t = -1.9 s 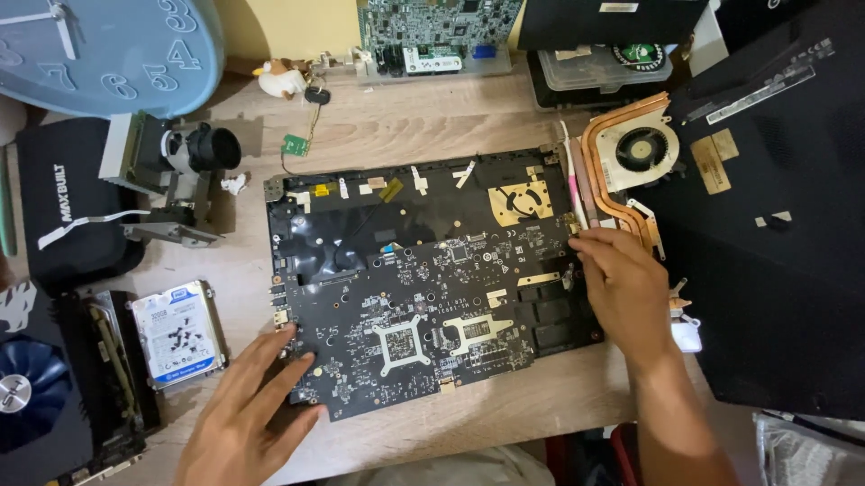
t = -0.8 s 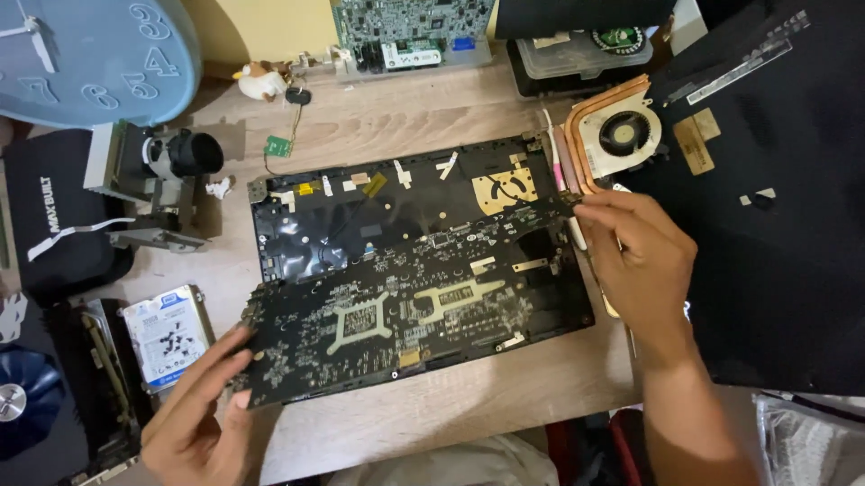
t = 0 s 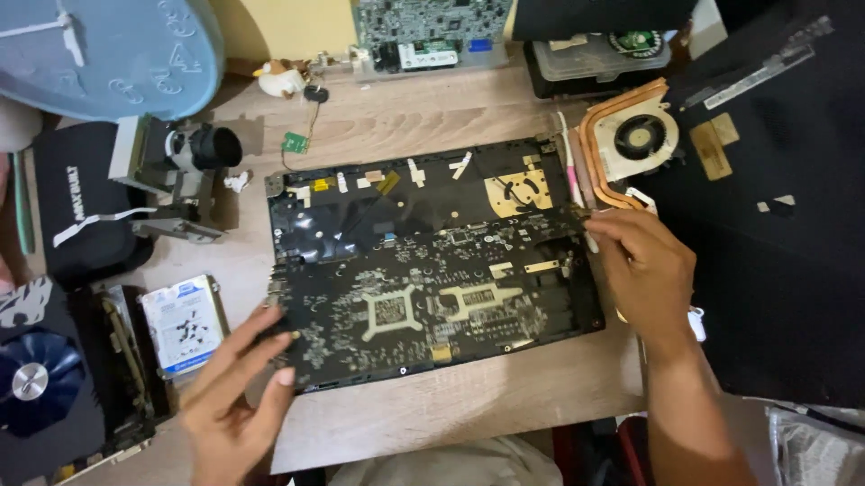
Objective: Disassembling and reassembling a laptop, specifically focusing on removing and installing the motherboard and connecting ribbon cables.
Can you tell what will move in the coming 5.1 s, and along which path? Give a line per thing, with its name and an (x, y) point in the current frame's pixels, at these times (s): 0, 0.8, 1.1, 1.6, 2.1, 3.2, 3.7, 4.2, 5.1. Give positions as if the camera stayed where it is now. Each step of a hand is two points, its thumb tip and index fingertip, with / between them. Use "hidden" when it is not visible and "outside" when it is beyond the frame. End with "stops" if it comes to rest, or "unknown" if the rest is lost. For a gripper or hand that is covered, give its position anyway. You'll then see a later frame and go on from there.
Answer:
black laptop motherboard: (422, 300) (381, 210) (390, 189) (394, 257) (414, 304) (414, 307) (414, 305) (417, 308) (410, 310)
left hand: (294, 368)/(285, 333) (202, 221)/(211, 217) (218, 162)/(228, 167) (206, 295)/(211, 286) (269, 380)/(272, 364) (296, 379)/(294, 335) (297, 385)/(294, 346) (300, 398)/(291, 354) (231, 377)/(232, 348)
right hand: (598, 230)/(585, 224) (595, 198)/(584, 190) (590, 195)/(567, 188) (600, 204)/(582, 200) (590, 241)/(574, 236) (590, 261)/(580, 241) (571, 249)/(574, 218) (578, 239)/(579, 215) (606, 237)/(592, 219)

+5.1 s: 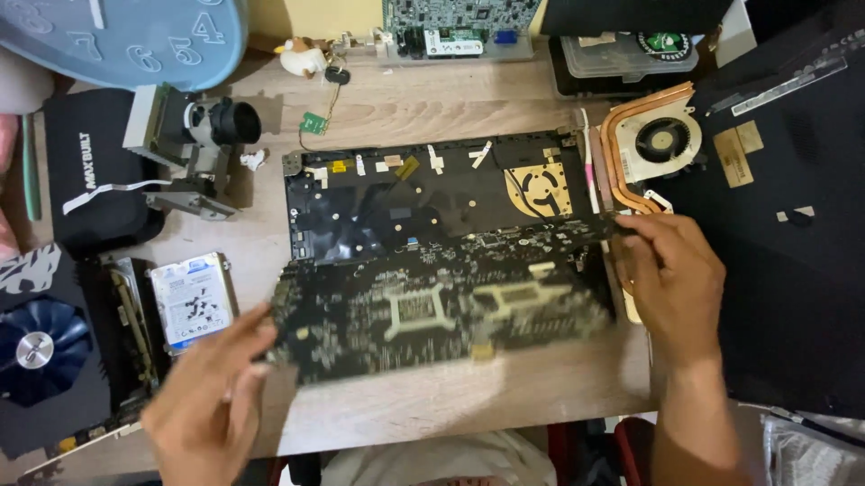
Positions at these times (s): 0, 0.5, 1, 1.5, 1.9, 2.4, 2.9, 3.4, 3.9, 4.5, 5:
black laptop motherboard: (439, 297) (435, 185) (435, 208) (425, 189) (424, 188) (414, 175) (414, 179) (411, 177) (419, 199) stops
left hand: (258, 353)/(263, 323) (235, 137)/(237, 203) (288, 200)/(282, 171) (271, 178)/(265, 143) (277, 178)/(263, 147) (264, 167)/(257, 145) (265, 169)/(258, 146) (259, 170)/(251, 147) (269, 177)/(261, 153) (276, 183)/(269, 158) (276, 185)/(274, 164)
right hand: (636, 236)/(623, 218) (633, 212)/(616, 192) (612, 213)/(598, 197) (608, 195)/(600, 174) (611, 201)/(608, 176) (572, 241)/(564, 228) (582, 236)/(574, 236) (578, 230)/(571, 233) (629, 181)/(614, 175) (587, 223)/(582, 212) (608, 209)/(604, 197)

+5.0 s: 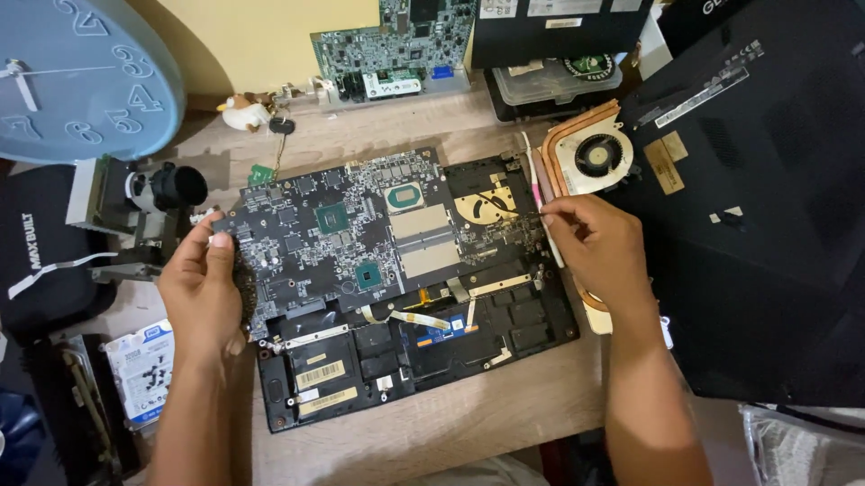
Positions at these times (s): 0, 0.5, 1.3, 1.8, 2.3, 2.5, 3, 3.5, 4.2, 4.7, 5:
black laptop motherboard: (366, 232) (370, 242) (372, 246) (372, 246) (379, 242) (381, 247) (382, 246) (370, 269) stops
black laptop chassis: (407, 298) (407, 298) (407, 298) (407, 298) (407, 298) (407, 298) (402, 283) (389, 305) (396, 290) stops
left hand: (217, 235)/(214, 214) (222, 236)/(219, 215) (247, 242)/(231, 224) (251, 254)/(230, 234) (248, 257)/(239, 241) (248, 262)/(241, 244) (246, 259)/(236, 239) (236, 275)/(224, 255) (316, 334)/(303, 286) (307, 339)/(295, 296) (309, 337)/(294, 295)
right hand: (547, 218)/(541, 208) (545, 232)/(537, 221) (538, 243)/(535, 223) (537, 244)/(535, 227) (544, 241)/(546, 225) (546, 245)/(542, 232) (550, 237)/(540, 226) (533, 274)/(526, 260) (540, 287)/(539, 261) stops

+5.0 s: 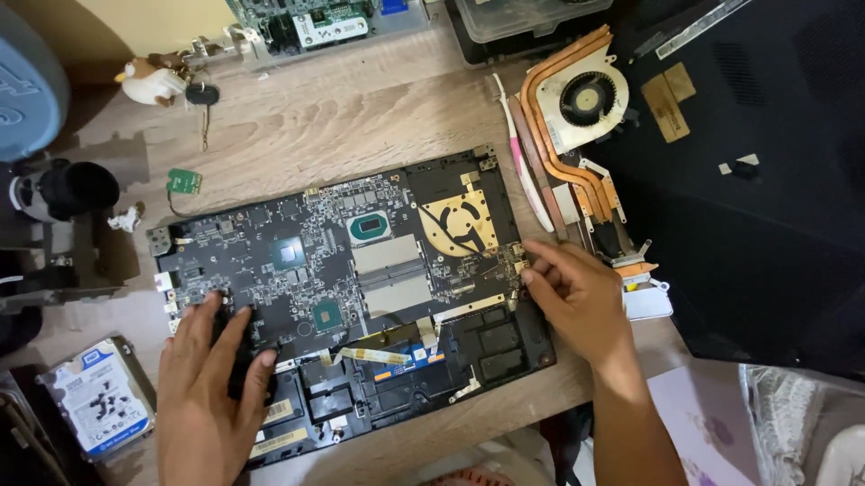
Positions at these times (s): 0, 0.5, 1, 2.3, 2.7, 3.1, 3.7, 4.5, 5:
left hand: (265, 358)/(242, 310) (224, 359)/(198, 327) (192, 378)/(176, 360) (464, 331)/(464, 299) stops
right hand: (528, 276)/(525, 243) (527, 268)/(522, 239) (540, 267)/(542, 236) (495, 252)/(478, 244) (493, 258)/(482, 253) (494, 253)/(493, 256) (498, 253)/(502, 260) (502, 258)/(508, 267) (503, 242)/(482, 236)

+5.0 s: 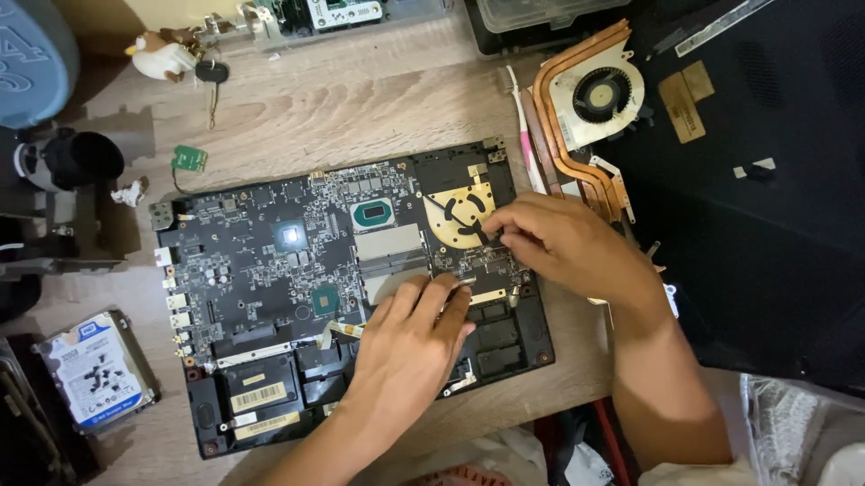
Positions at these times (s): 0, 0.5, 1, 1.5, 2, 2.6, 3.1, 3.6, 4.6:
thin black laptop cable: (453, 216) (456, 198) (460, 201) (472, 191) (410, 89) (444, 149) hidden hidden hidden
right hand: (505, 238)/(485, 231) (518, 247)/(490, 217) (515, 248)/(484, 245) (522, 223)/(507, 219) (396, 8)/(396, 2) (499, 202)/(497, 193) (489, 272)/(480, 265) (509, 260)/(486, 236) (480, 266)/(468, 262)

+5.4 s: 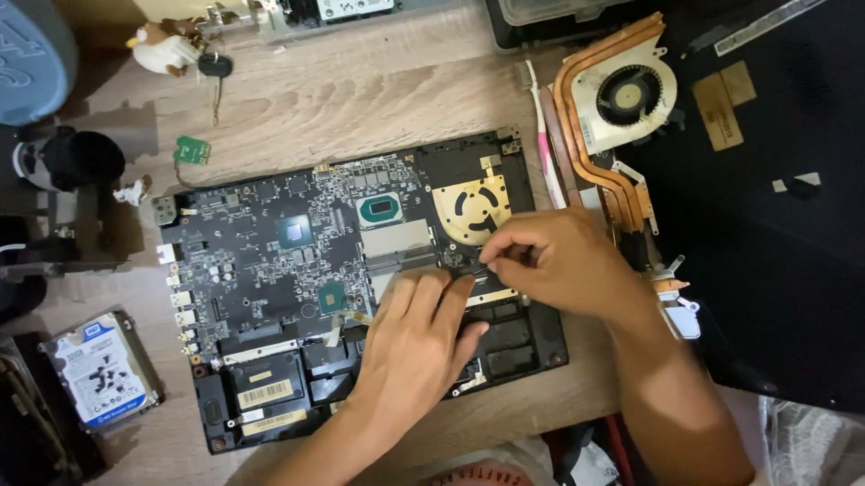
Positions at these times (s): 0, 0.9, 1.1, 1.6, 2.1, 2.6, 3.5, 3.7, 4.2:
left hand: (484, 322)/(468, 279) (484, 326)/(453, 279) (481, 323)/(459, 265) (476, 324)/(455, 267) (476, 324)/(456, 267) (478, 324)/(458, 268) (480, 328)/(463, 284) stops
right hand: (494, 262)/(478, 258) (481, 269)/(471, 273) (482, 270)/(469, 274) (484, 274)/(474, 270) (486, 272)/(478, 274) (483, 277)/(483, 279) (502, 258)/(494, 257) (506, 266)/(493, 275) (493, 283)/(487, 280)

